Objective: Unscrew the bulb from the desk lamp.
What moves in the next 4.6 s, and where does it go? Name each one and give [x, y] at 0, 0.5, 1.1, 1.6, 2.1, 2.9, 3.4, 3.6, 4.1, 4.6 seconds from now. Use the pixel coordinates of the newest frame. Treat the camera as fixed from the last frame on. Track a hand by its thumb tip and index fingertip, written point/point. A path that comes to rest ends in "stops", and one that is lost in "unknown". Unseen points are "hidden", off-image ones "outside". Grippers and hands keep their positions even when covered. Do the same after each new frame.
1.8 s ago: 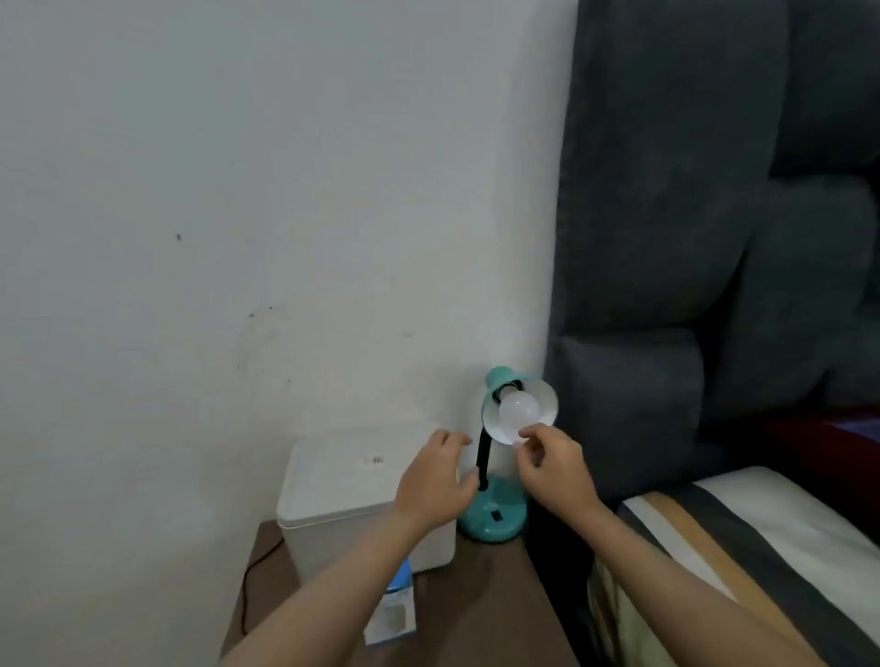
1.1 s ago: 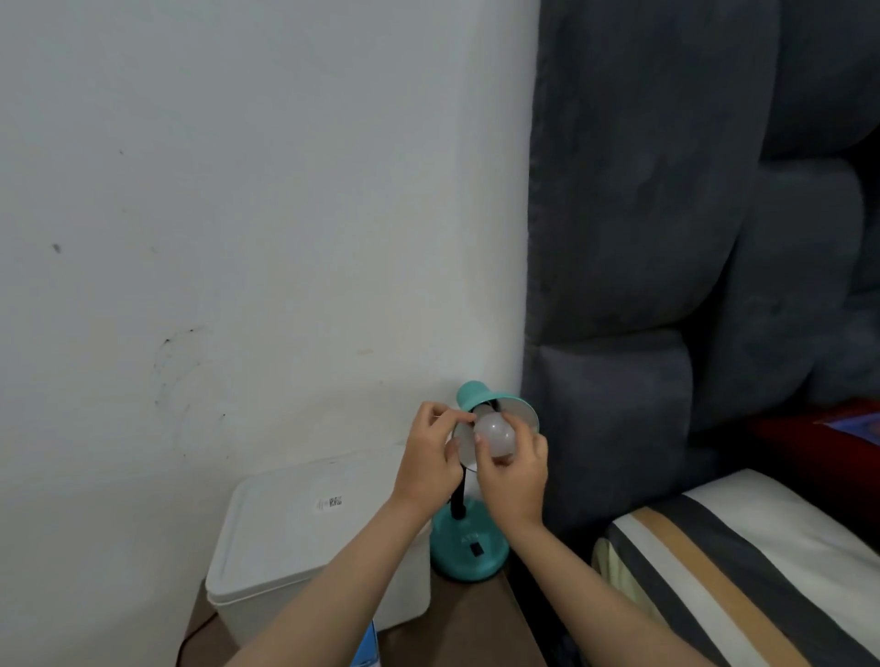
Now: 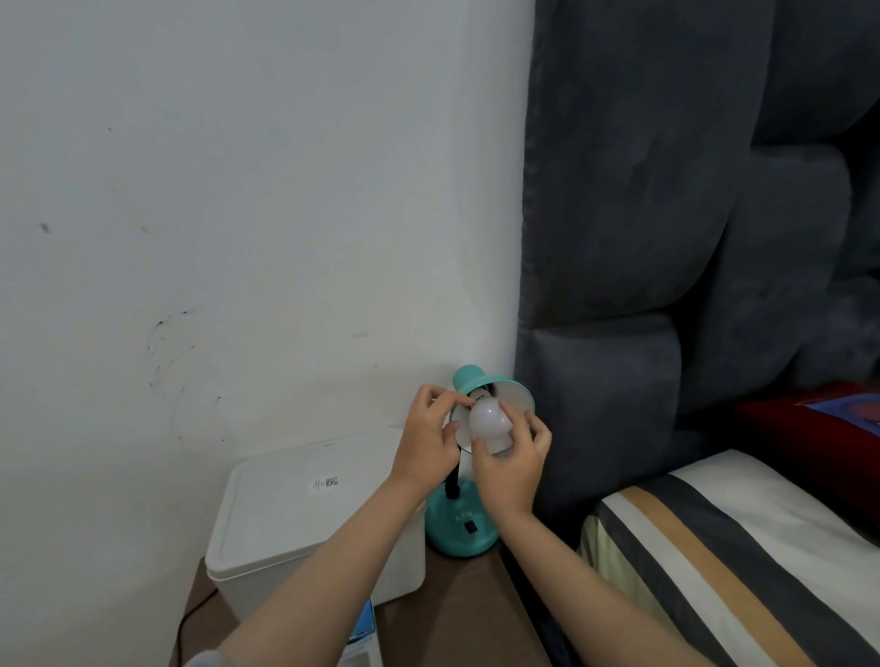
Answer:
right hand: [475, 436]/[499, 403] [476, 437]/[490, 406] [478, 437]/[504, 402] [469, 436]/[487, 410] [475, 440]/[502, 404] [474, 423]/[507, 412] [476, 423]/[509, 411] [478, 433]/[502, 408] [487, 414]/[522, 413] [482, 415]/[516, 416]

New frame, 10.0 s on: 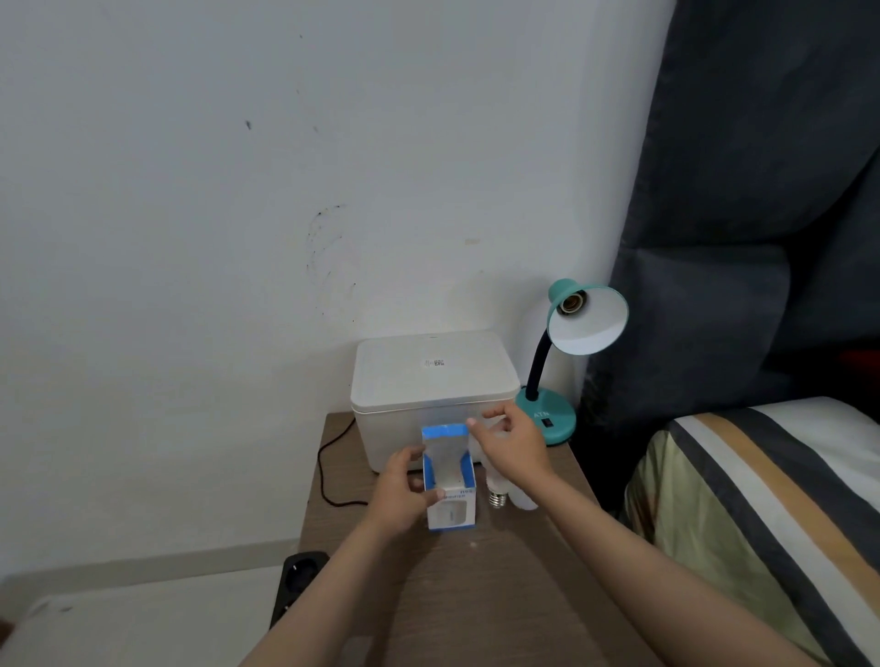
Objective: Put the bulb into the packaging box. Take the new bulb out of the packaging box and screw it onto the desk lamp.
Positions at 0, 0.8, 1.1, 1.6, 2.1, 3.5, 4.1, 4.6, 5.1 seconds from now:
white light bulb: [498, 468] [491, 483] [535, 440] [613, 342] [593, 316] [596, 312] [593, 315] stops
left hand: [445, 492]/[427, 446] [443, 490]/[434, 471] [459, 453]/[448, 423] [559, 342]/[559, 313] [550, 318]/[570, 302] stops
right hand: [469, 417]/[481, 419] [460, 463]/[465, 465] [531, 438]/[540, 417] [592, 357]/[613, 325] [580, 333]/[596, 300] [582, 318]/[609, 308] [577, 335]/[599, 306] stops

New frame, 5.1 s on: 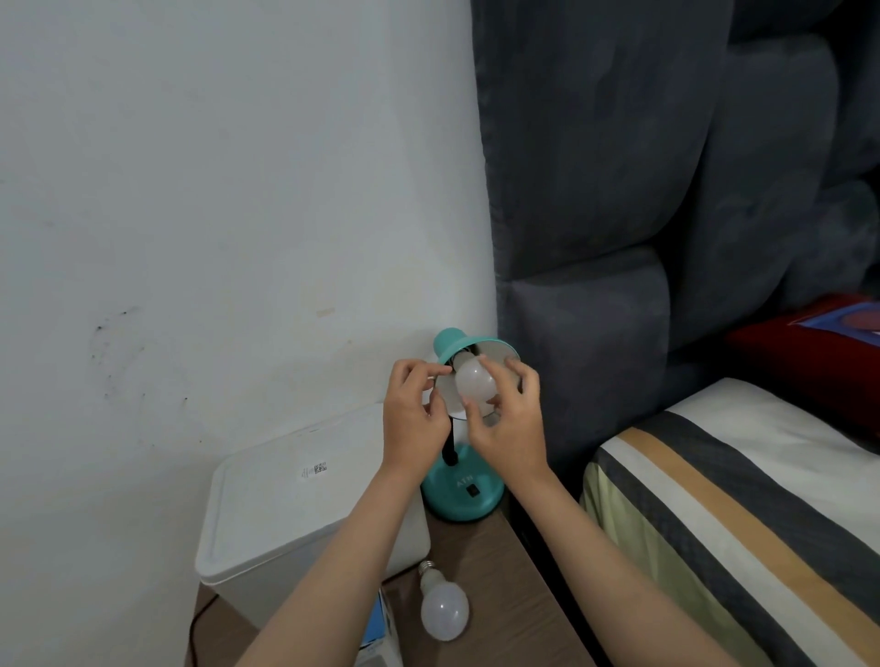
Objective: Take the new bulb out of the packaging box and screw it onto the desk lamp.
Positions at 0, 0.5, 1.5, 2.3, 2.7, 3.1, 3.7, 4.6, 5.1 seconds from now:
left hand: [434, 390]/[450, 368] [433, 391]/[449, 371] [432, 395]/[449, 372] [433, 396]/[450, 372] [432, 395]/[450, 373] [431, 396]/[448, 372] [431, 394]/[448, 371] [396, 455]/[388, 423] [291, 535]/[220, 505]
right hand: [465, 398]/[482, 358] [467, 392]/[485, 364] [468, 404]/[486, 363] [461, 398]/[497, 363] [460, 395]/[492, 361] [462, 402]/[485, 362] [460, 397]/[485, 365] [444, 447]/[450, 419] [342, 530]/[383, 440]

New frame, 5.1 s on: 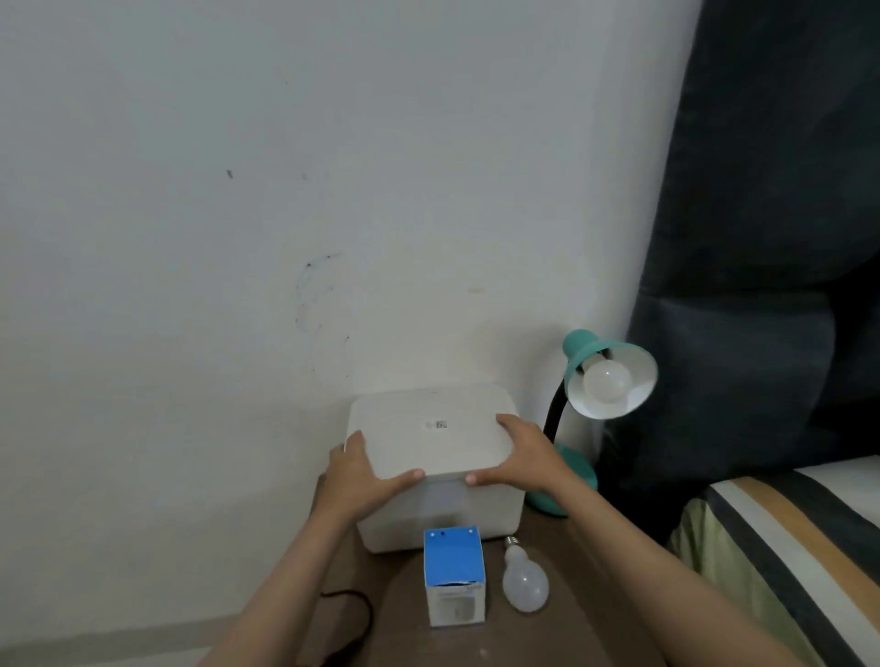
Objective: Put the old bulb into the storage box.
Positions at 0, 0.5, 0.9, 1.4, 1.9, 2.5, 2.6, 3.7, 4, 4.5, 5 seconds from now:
white light bulb: [524, 580] [524, 580] [524, 580] [524, 580] [524, 580] [532, 562] [523, 529] [448, 420] stops
white storage box lid: [433, 430] [438, 411] [486, 573] outside outside outside outside outside outside outside [472, 512]
left hand: [424, 469]/[358, 431] [417, 467]/[363, 418] outside/[377, 603] outside [420, 599]/[372, 555] [420, 467]/[353, 444] [418, 466]/[352, 442] [417, 464]/[350, 439] [407, 531]/[353, 493] outside [419, 604]/[376, 557]
right hand: [463, 479]/[499, 415] [467, 472]/[508, 397] outside/[585, 578] outside [527, 632]/[538, 580] [522, 581]/[528, 544] [516, 554]/[522, 514] [471, 443]/[481, 413] [535, 612]/[542, 563] outside [532, 569]/[551, 518]

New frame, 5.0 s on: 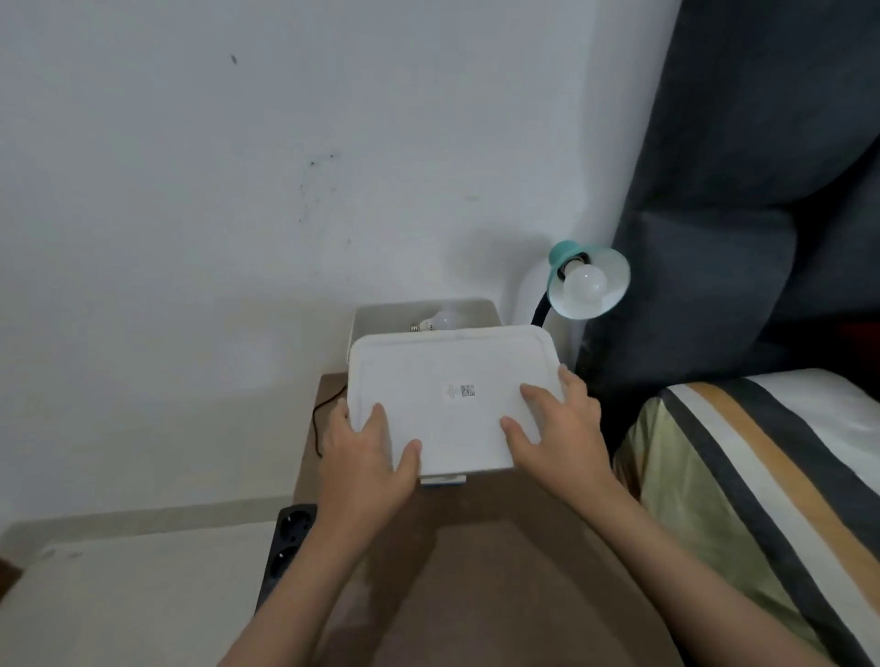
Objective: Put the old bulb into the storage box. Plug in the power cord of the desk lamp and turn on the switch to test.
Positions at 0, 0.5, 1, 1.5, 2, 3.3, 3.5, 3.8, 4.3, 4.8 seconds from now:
white storage box lid: [459, 397] [432, 330] [430, 337] [429, 337] [430, 338] [419, 335] stops
black power plug with cord: [348, 499] [348, 499] [348, 499] [348, 499] [348, 499] [344, 496] [338, 495] [304, 504] [287, 513] [291, 513]
left hand: [414, 439]/[378, 409] [397, 334]/[377, 342] [394, 341]/[377, 339] [398, 341]/[381, 315] [404, 342]/[386, 313] [316, 575]/[283, 530] [316, 575]/[285, 536] [314, 588]/[279, 551] [312, 599]/[271, 560] [312, 600]/[270, 561]
right hand: [507, 418]/[525, 385] [461, 328]/[474, 317] [459, 337]/[469, 321] [448, 333]/[469, 311] [441, 330]/[465, 304] [338, 494]/[337, 490] [337, 483]/[334, 473] [309, 497]/[304, 487] [283, 520]/[281, 499] [282, 519]/[288, 512]

